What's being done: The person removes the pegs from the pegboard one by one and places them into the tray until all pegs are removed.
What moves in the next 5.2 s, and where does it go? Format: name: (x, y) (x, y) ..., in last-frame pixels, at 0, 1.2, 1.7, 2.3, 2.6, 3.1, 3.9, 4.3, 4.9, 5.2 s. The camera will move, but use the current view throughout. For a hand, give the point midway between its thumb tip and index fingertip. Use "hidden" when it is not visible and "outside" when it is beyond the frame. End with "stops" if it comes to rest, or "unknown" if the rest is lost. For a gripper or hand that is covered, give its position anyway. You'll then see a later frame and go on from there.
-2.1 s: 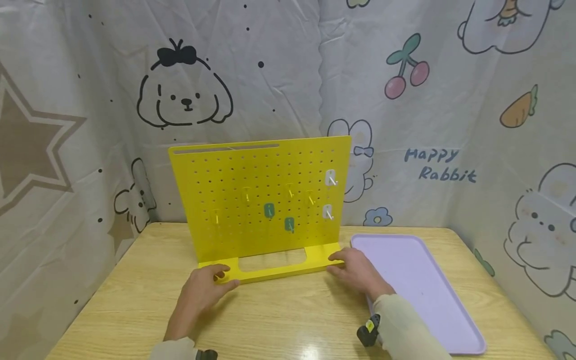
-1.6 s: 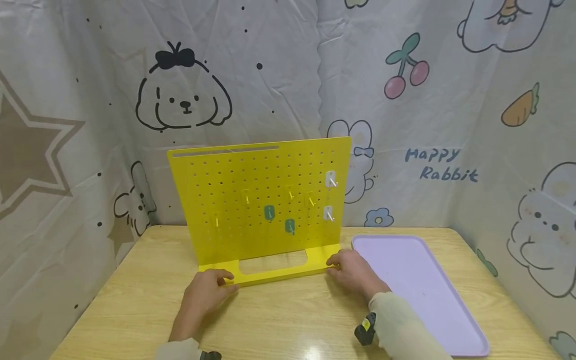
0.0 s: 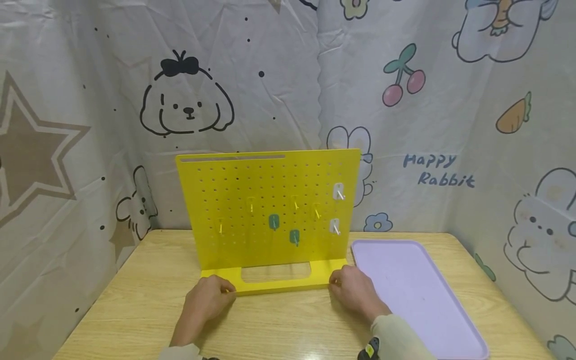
yellow pegboard with stand: (272, 219) (282, 232) stops
white peg hook: (339, 192) (339, 192) (339, 192) (339, 192) (339, 192) (339, 192) (355, 213) (355, 212) (358, 209) (377, 209)
left hand: (237, 291) (236, 305) (236, 308) (237, 310) (231, 289) (205, 248) (205, 240) stops
right hand: (328, 283) (334, 308) (335, 312) (336, 313) (336, 302) (357, 253) (357, 223) (357, 221) (360, 219) (379, 220)

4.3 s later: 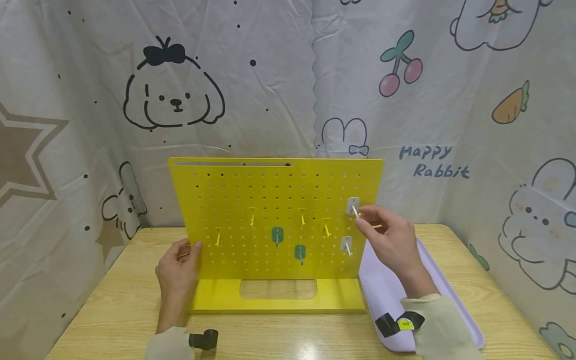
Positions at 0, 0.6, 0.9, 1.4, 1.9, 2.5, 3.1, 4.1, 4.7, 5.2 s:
white peg hook: (354, 207) (356, 204) (376, 203) (395, 217) (386, 230) (375, 246) (369, 251) stops
right hand: (355, 215) (357, 213) (377, 214) (394, 225) (385, 237) (375, 250) (371, 253) (374, 237) (355, 249) (347, 254)

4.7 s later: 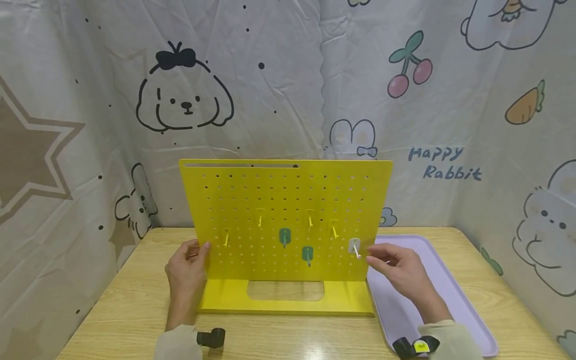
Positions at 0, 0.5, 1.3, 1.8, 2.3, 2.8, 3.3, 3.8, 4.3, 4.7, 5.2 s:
white peg hook: (355, 247) (355, 247) (355, 246) (368, 247) (388, 246) (390, 244) (388, 246) (388, 249) (386, 260) stops
right hand: (363, 251) (355, 257) (355, 256) (368, 256) (387, 254) (389, 251) (386, 251) (386, 253) (386, 253) (383, 248) (368, 242)

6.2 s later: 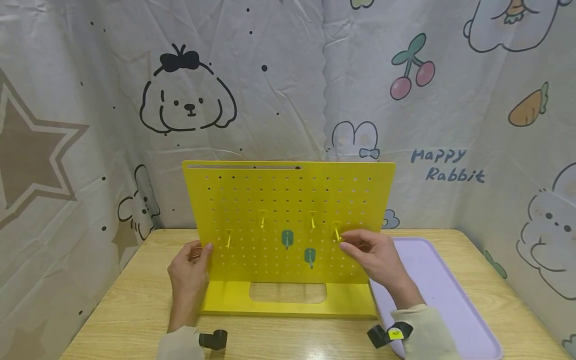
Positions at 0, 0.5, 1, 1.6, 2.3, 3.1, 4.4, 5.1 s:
yellow peg hook: (337, 232) (337, 231) (337, 229) (362, 235) (397, 239) (396, 245) (388, 249) hidden
right hand: (338, 240) (334, 240) (337, 238) (364, 246) (398, 246) (395, 250) (389, 249) (372, 241)

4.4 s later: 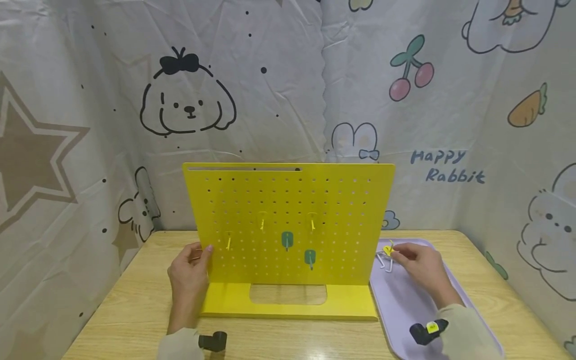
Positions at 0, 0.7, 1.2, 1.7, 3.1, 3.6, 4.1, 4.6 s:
yellow peg hook: (312, 222) (312, 222) (312, 222) (312, 222) (320, 221) (353, 228) (382, 239) (393, 242)
right hand: (389, 251) (372, 242) (349, 239) (323, 235) (317, 232) (351, 240) (379, 252) (390, 250)

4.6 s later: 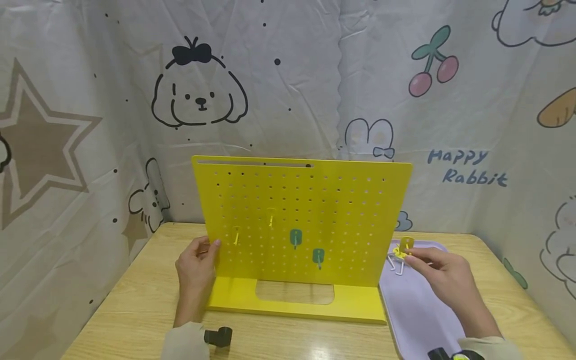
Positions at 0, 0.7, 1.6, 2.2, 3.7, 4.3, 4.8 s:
right hand: (402, 252) (397, 252) (396, 253) (386, 253) (314, 266) (316, 265) (321, 266)

